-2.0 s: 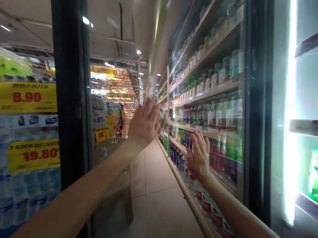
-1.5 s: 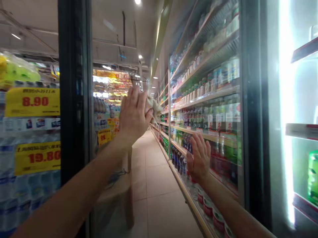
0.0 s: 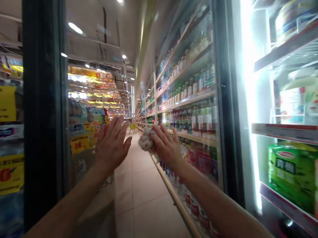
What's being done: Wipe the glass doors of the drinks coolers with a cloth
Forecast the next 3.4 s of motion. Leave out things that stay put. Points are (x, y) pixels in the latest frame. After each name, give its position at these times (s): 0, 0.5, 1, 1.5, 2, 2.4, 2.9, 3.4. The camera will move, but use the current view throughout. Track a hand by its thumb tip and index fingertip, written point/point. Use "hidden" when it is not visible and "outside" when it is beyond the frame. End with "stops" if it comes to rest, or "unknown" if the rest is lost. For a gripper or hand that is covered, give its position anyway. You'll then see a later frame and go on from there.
crumpled whitish cloth: (148, 139) (149, 142) (155, 157) (167, 167) (161, 167) (159, 154) (154, 126) (139, 118)
left hand: (130, 137)/(130, 121) (130, 137)/(129, 121) (131, 137)/(130, 121) (136, 142)/(131, 125) (136, 142)/(131, 126) (137, 142)/(131, 126) (135, 142)/(131, 125) (126, 131)/(127, 111)
right hand: (161, 142)/(158, 134) (157, 149)/(151, 139) (167, 162)/(162, 152) (176, 173)/(172, 161) (170, 174)/(166, 163) (167, 160)/(166, 148) (163, 134)/(162, 121) (150, 123)/(148, 111)

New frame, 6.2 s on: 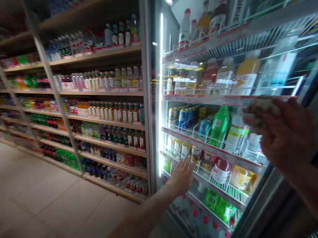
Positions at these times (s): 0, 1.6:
crumpled whitish cloth: (262, 112) (158, 116)
glass cooler door: (211, 126) (178, 114)
left hand: (192, 177)/(196, 164) (164, 124)/(164, 118)

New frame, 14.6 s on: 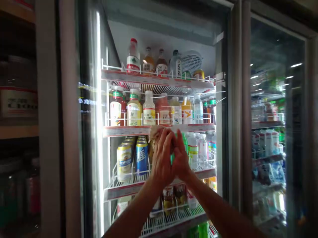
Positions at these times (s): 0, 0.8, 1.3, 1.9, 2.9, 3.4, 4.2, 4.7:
crumpled whitish cloth: (158, 135) (129, 134) (99, 152) (141, 176) (113, 146) (136, 150) (133, 137) (153, 147)
left hand: (176, 153)/(173, 135) (146, 146)/(146, 133) (129, 165)/(129, 152) (135, 187)/(141, 175) (132, 166)/(134, 152) (141, 167)/(144, 154) (143, 154)/(146, 141) (155, 164)/(153, 147)

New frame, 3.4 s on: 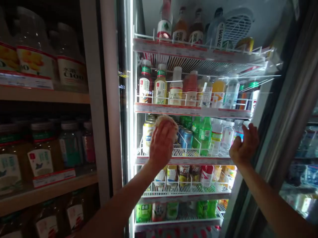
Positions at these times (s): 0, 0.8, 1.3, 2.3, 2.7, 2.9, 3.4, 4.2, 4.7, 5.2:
crumpled whitish cloth: (166, 126) (165, 112) (184, 124) (228, 133) (243, 135) (239, 102) (241, 92) (246, 72) (233, 68) (237, 85)
left hand: (170, 141)/(175, 130) (173, 130)/(178, 117) (183, 141)/(184, 124) (168, 142)/(168, 128) (167, 142)/(168, 128) (167, 143)/(169, 129) (153, 115)/(155, 98) (153, 118)/(155, 100) stops
right hand: (237, 138)/(242, 126) (238, 138)/(243, 126) (186, 140)/(187, 125) unknown

